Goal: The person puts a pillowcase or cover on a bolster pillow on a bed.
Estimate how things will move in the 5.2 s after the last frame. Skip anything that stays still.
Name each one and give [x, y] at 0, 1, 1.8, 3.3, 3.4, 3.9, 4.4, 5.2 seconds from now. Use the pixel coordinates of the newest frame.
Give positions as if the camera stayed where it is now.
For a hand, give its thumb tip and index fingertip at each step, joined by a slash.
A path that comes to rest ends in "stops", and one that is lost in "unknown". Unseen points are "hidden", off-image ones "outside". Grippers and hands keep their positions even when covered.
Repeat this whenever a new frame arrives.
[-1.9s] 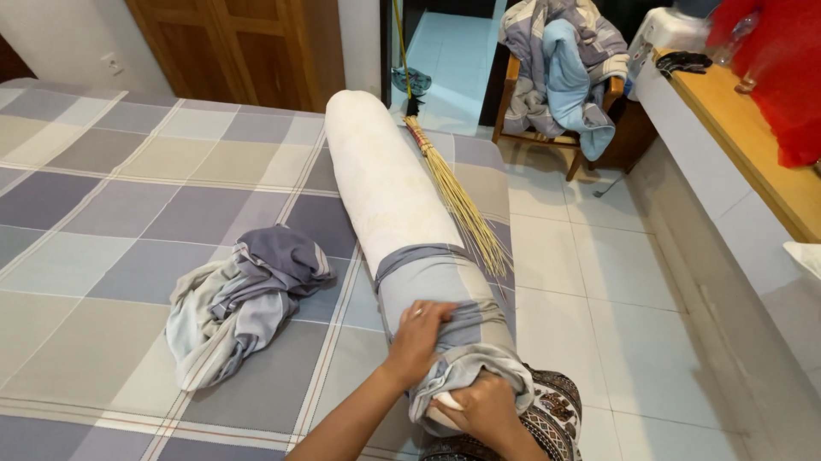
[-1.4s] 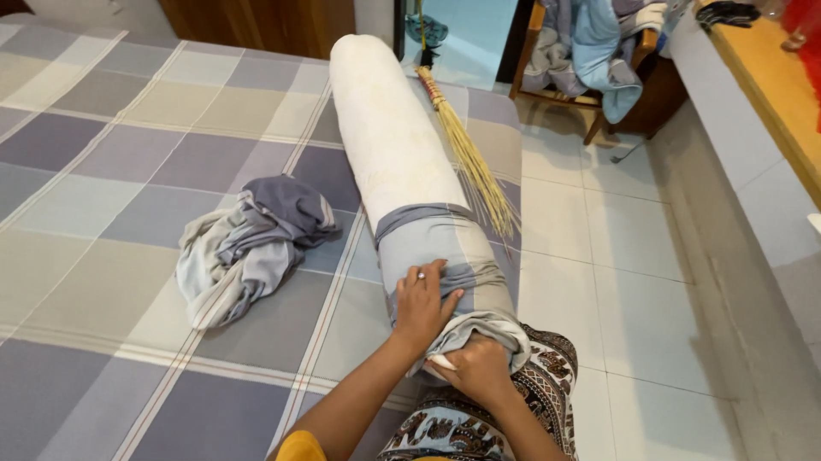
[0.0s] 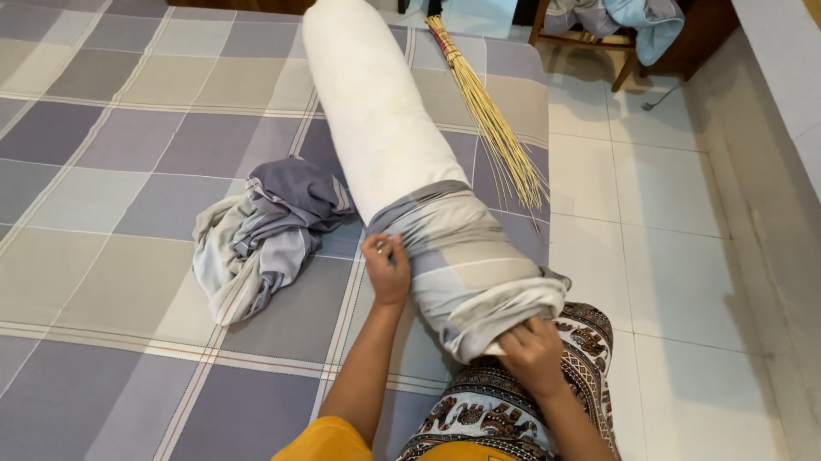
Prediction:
white bolster pillow: [404, 166] [414, 166] [387, 176] [368, 193] [368, 194] [367, 186] [379, 179] [403, 160]
grey and purple plaid bolster cover: [459, 266] [462, 248] [448, 265] [439, 289] [440, 291] [442, 286] [453, 275] [475, 251]
left hand: [400, 239]/[393, 239] [532, 272]/[526, 236] [471, 228]/[453, 221] [475, 272]/[455, 257] [469, 254]/[449, 241] [432, 189]/[417, 184] [435, 197]/[415, 183] [431, 243]/[424, 243]
right hand: [491, 328]/[503, 327] [515, 324]/[543, 305] [476, 319]/[486, 303] [477, 356]/[481, 363] [477, 353]/[482, 361] [468, 354]/[478, 359] [484, 333]/[486, 335] [510, 311]/[511, 304]

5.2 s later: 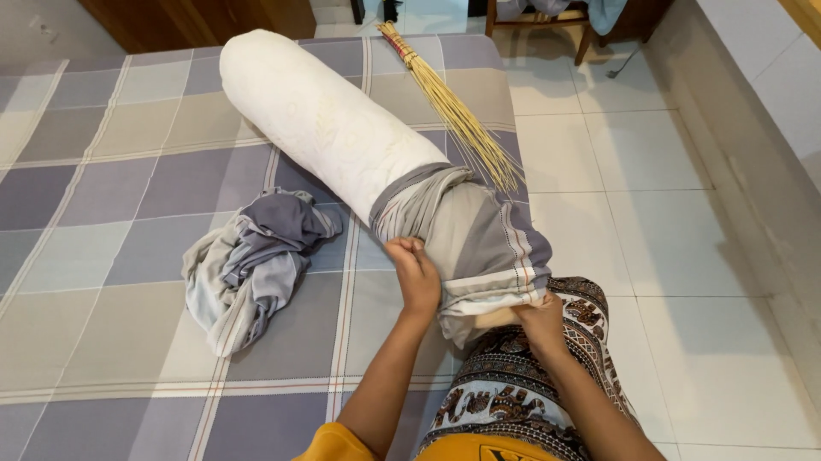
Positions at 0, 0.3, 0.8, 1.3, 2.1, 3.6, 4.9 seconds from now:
white bolster pillow: [378, 166] [386, 158] [395, 169] [395, 169] [419, 156] [423, 157] [465, 157]
grey and purple plaid bolster cover: [464, 243] [464, 241] [450, 260] [441, 260] [473, 227] [472, 233] [511, 248]
left hand: [419, 243]/[413, 244] [399, 187]/[384, 190] [384, 190]/[370, 194] [388, 259]/[370, 258] [466, 258]/[440, 244] [437, 215]/[415, 218] [465, 234]/[455, 237]
right hand: [509, 297]/[508, 289] [500, 307]/[500, 304] [482, 329]/[508, 343] [475, 349]/[497, 347] [490, 321]/[519, 291] [497, 288]/[501, 283] [580, 291]/[566, 297]

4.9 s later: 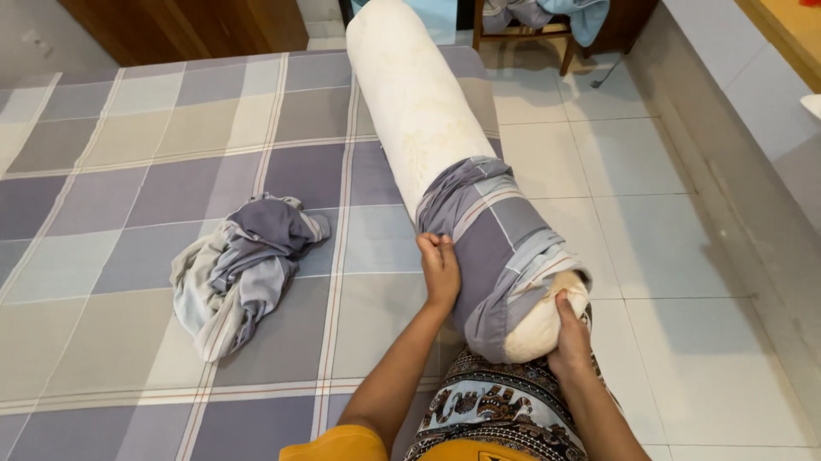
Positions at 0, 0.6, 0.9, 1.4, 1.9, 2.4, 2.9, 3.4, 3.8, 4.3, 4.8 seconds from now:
white bolster pillow: [449, 160] [452, 153] [451, 158] [452, 150] [451, 162] [467, 161] [464, 160] [463, 166] [458, 165] [415, 185] [404, 179]
grey and purple plaid bolster cover: [494, 250] [481, 235] [480, 237] [477, 235] [473, 250] [488, 238] [493, 241] [486, 253] [489, 256] [430, 278] [413, 273]
left hand: [449, 236]/[439, 239] [415, 183]/[405, 187] [427, 265]/[413, 262] [421, 253]/[399, 247] [416, 210]/[405, 208] [446, 184]/[431, 173] [481, 203]/[453, 175] [454, 189]/[432, 178] [440, 195]/[422, 186] [359, 253]/[360, 245] [342, 206]/[335, 201]
right hand: [561, 292]/[549, 298] [537, 302]/[531, 309] [543, 322]/[572, 323] [502, 303]/[503, 308] [519, 306]/[510, 324] [559, 310]/[549, 327] [516, 316]/[548, 284] [501, 327]/[511, 321] [565, 298]/[567, 285] [493, 345]/[513, 343] [452, 357]/[469, 314]

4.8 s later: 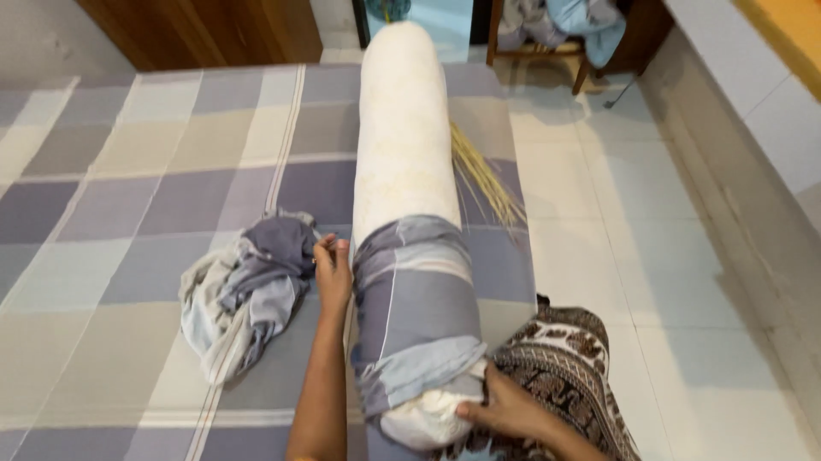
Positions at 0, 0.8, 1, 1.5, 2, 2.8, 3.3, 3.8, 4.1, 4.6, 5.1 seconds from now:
white bolster pillow: [407, 218] [408, 208] [409, 230] [406, 247] [416, 242] [421, 232] [410, 235] [414, 257] [401, 253] [408, 255] [432, 276]
grey and purple plaid bolster cover: [416, 314] [450, 297] [480, 303] [497, 311] [492, 311] [508, 307] [498, 315] [481, 317] [482, 323] [480, 324] [497, 354]
left hand: [344, 244]/[338, 238] [412, 237]/[383, 224] [416, 290]/[393, 283] [426, 310]/[404, 299] [421, 309]/[400, 302] [459, 231]/[438, 214] [473, 232]/[454, 223] [398, 189]/[372, 178] [407, 223]/[377, 210] [408, 323]/[404, 322] [358, 212]/[318, 205]
right hand: [456, 406]/[473, 357] [524, 327]/[515, 302] [558, 314]/[552, 300] [588, 346]/[608, 317] [553, 347]/[584, 305] [550, 354]/[580, 320] [542, 346]/[558, 341] [587, 414]/[596, 414] [577, 392]/[577, 382] [567, 379]/[567, 363] [672, 425]/[660, 414]

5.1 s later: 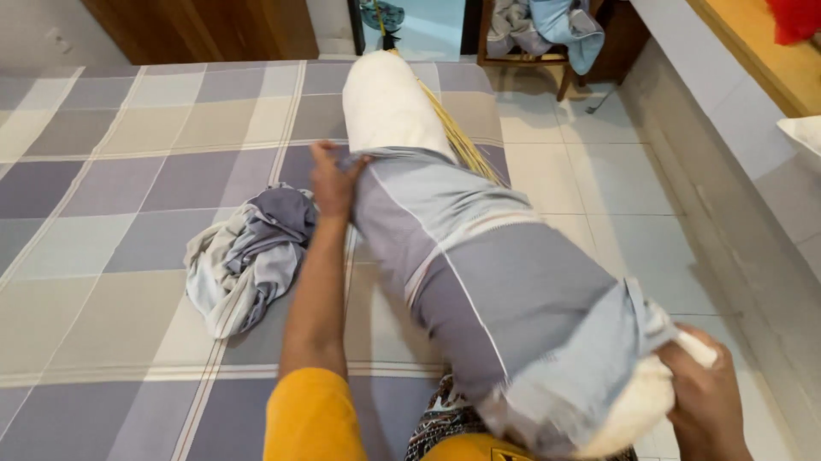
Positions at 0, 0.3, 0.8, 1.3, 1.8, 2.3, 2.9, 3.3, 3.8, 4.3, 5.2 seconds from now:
white bolster pillow: [443, 218] [467, 220] [489, 214] [502, 205] [503, 214] [477, 192] [466, 228] [477, 225] [413, 255] [417, 245] [426, 259]
grey and purple plaid bolster cover: [500, 288] [534, 280] [560, 285] [577, 273] [570, 274] [549, 246] [558, 293] [559, 288] [508, 315] [507, 269] [514, 308]
left hand: [374, 163]/[337, 155] [416, 162]/[383, 144] [471, 261]/[440, 243] [482, 239]/[464, 225] [459, 210]/[440, 190] [390, 138]/[376, 117] [419, 260]/[406, 238] [430, 210]/[410, 185] [450, 188]/[441, 173] [407, 199]/[396, 183] [472, 227]/[469, 206]
right hand: [655, 344]/[645, 337] [683, 319]/[665, 315] [677, 334]/[698, 324] [634, 360]/[668, 369] [706, 340]/[686, 362] [776, 345]/[751, 388] [709, 317]/[733, 335] [685, 331]/[706, 337] [619, 368]/[610, 346] [624, 320]/[636, 314] [610, 297]/[621, 317]

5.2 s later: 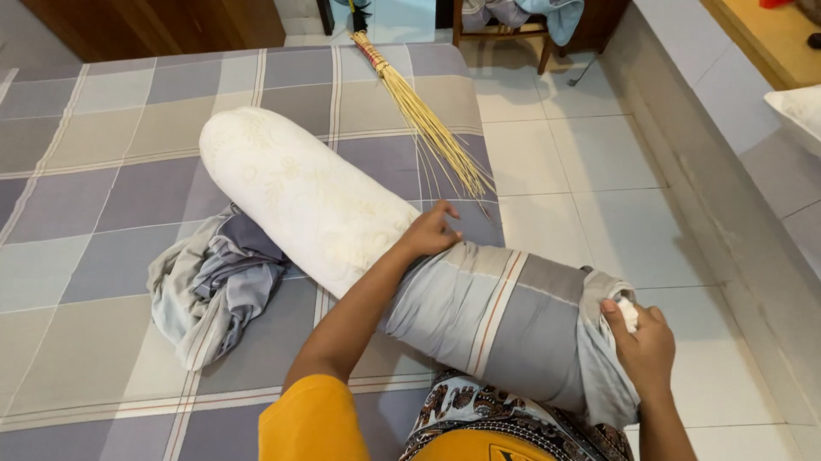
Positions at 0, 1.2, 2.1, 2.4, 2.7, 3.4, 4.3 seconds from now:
white bolster pillow: [410, 275] [453, 271] [470, 254] [471, 254] [470, 256] [468, 256] [453, 254]
grey and purple plaid bolster cover: [507, 323] [528, 314] [548, 304] [548, 306] [548, 306] [545, 307] [532, 296]
left hand: [458, 236]/[453, 214] [379, 192]/[357, 165] [412, 267]/[385, 261] [411, 267]/[388, 264] [410, 269]/[389, 267] [426, 282]/[399, 270] [335, 185]/[305, 179]
right hand: [606, 310]/[618, 327] [738, 342]/[739, 359] [724, 344]/[728, 357] [726, 348]/[731, 360] [725, 348]/[726, 356] [689, 381]/[710, 383] unknown

